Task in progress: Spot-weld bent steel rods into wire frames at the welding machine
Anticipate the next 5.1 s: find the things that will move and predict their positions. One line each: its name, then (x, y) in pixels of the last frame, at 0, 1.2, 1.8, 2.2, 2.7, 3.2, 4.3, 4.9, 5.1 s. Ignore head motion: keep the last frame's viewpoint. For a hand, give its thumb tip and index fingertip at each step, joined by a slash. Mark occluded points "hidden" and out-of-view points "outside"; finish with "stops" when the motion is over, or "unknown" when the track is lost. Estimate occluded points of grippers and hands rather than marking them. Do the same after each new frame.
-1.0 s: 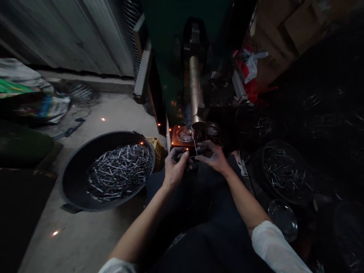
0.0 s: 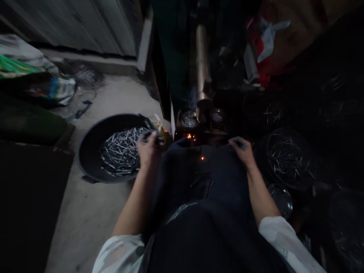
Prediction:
bent steel wire frame: hidden (191, 180) (193, 163) (191, 160) (198, 153) (194, 147) (196, 140) (194, 133) (194, 131)
bunch of short straight steel rods: hidden hidden hidden hidden (241, 153) (212, 163) (214, 155) (212, 148) (212, 147)
left hand: (156, 131)/(154, 133) (186, 188)/(185, 188) (191, 173)/(187, 173) (190, 170)/(185, 170) (198, 162)/(193, 161) (194, 157)/(192, 153) (195, 150)/(193, 147) (194, 142)/(191, 140) (193, 142)/(191, 139)

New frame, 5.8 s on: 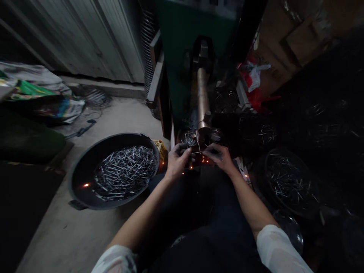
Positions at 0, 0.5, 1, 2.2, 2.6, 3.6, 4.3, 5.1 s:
bent steel wire frame: (192, 143) (191, 134) (158, 182) hidden hidden hidden hidden hidden
bent steel wire frame: hidden hidden hidden (193, 165) (195, 163) (194, 156) (194, 152) (191, 135)
bunch of short straight steel rods: (214, 155) (211, 144) (229, 173) (211, 183) (213, 179) (212, 171) (212, 167) (211, 146)
left hand: (194, 149)/(189, 148) (192, 139)/(189, 138) (162, 171)/(162, 172) (194, 172)/(190, 170) (196, 170)/(191, 167) (195, 162)/(191, 161) (195, 158)/(191, 156) (193, 137)/(188, 137)
right hand: (203, 154)/(205, 153) (204, 144)/(204, 144) (225, 176)/(227, 176) (201, 183)/(197, 175) (203, 180)/(199, 172) (201, 173)/(198, 165) (201, 169)/(198, 161) (203, 144)/(203, 146)

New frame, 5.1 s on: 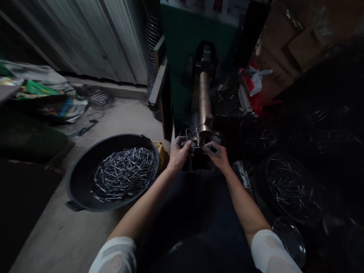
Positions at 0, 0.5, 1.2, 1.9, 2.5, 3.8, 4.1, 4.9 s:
bent steel wire frame: (192, 138) (177, 143) hidden hidden hidden hidden hidden hidden
bent steel wire frame: hidden hidden (207, 211) (205, 193) (195, 183) (197, 169) (197, 167) (196, 163)
bunch of short straight steel rods: (212, 150) (229, 166) (232, 175) (230, 176) (234, 177) (214, 184) (213, 182) (212, 178)
left hand: (194, 140)/(189, 140) (169, 144)/(166, 145) (203, 225)/(205, 222) (205, 202)/(203, 200) (190, 197)/(187, 198) (197, 179)/(195, 176) (197, 177)/(195, 174) (196, 173)/(195, 170)
right hand: (204, 148)/(204, 150) (221, 165)/(220, 162) (226, 177)/(230, 176) (225, 176)/(229, 176) (229, 178)/(231, 179) (203, 187)/(200, 176) (203, 184)/(200, 174) (203, 180)/(200, 171)

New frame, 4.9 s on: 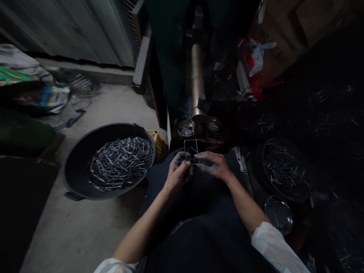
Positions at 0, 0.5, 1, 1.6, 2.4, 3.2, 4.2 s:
bent steel wire frame: (191, 150) (190, 146) (190, 143) (186, 124) hidden hidden hidden
bent steel wire frame: hidden hidden hidden hidden hidden (199, 181) (193, 160)
bunch of short straight steel rods: (208, 164) (208, 161) (207, 156) (208, 137) (233, 159) (237, 160) (212, 183)
left hand: (191, 160)/(190, 157) (191, 157)/(189, 153) (190, 155)/(189, 151) (188, 133)/(186, 130) (145, 164)/(147, 168) (199, 190)/(197, 193) (194, 172)/(190, 168)
right hand: (199, 167)/(195, 158) (197, 163)/(194, 154) (197, 160)/(194, 151) (199, 134)/(198, 135) (226, 161)/(229, 158) (231, 161)/(234, 157) (201, 178)/(197, 168)

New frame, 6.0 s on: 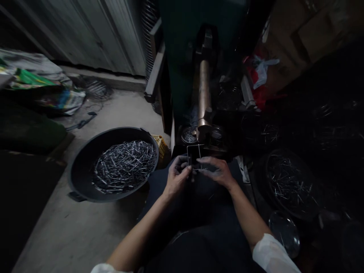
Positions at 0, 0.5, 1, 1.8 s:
bent steel wire frame: (194, 155) (194, 152) (193, 138) (184, 136)
left hand: (194, 165)/(189, 161) (193, 161)/(189, 157) (193, 146)/(189, 143) (183, 145)/(179, 141)
right hand: (200, 172)/(198, 162) (200, 168)/(197, 158) (203, 150)/(204, 151) (220, 156)/(219, 158)

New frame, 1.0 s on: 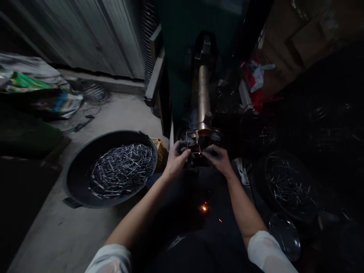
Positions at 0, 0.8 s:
bent steel wire frame: (193, 142) (184, 140)
left hand: (193, 150)/(189, 146) (183, 148)/(179, 144)
right hand: (203, 154)/(204, 154) (220, 158)/(219, 161)

